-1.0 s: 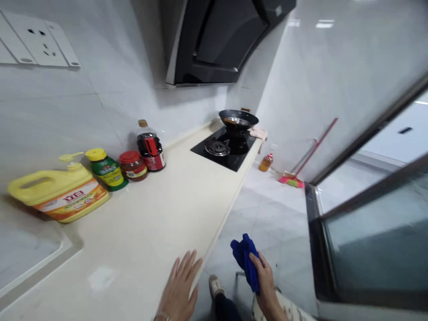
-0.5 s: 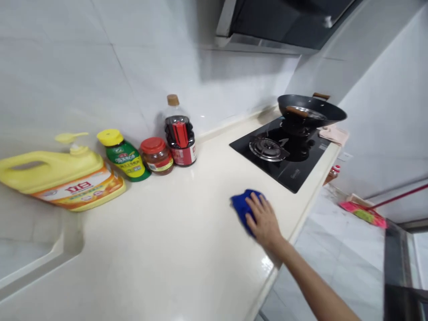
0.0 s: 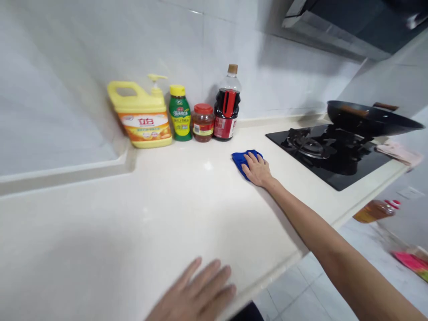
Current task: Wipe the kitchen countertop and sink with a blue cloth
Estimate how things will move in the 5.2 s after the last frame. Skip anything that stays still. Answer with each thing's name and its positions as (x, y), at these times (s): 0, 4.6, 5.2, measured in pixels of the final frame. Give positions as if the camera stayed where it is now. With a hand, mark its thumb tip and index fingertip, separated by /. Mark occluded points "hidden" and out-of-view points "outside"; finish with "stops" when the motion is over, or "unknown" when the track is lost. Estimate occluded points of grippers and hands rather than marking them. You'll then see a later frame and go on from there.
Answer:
blue cloth: (246, 163) (283, 174) (262, 150)
left hand: outside/(240, 299) (84, 209)/(99, 198) (144, 212)/(152, 197)
right hand: (244, 164)/(247, 155) (278, 184)/(276, 171) (248, 151)/(259, 147)

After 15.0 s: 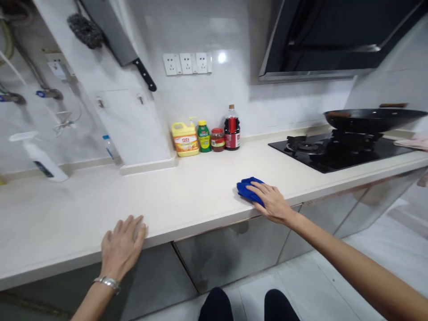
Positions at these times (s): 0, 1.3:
blue cloth: (251, 190) (122, 198)
left hand: (144, 226)/(144, 218) (136, 200)/(130, 193)
right hand: (252, 203)/(244, 188) (279, 182)/(280, 180)

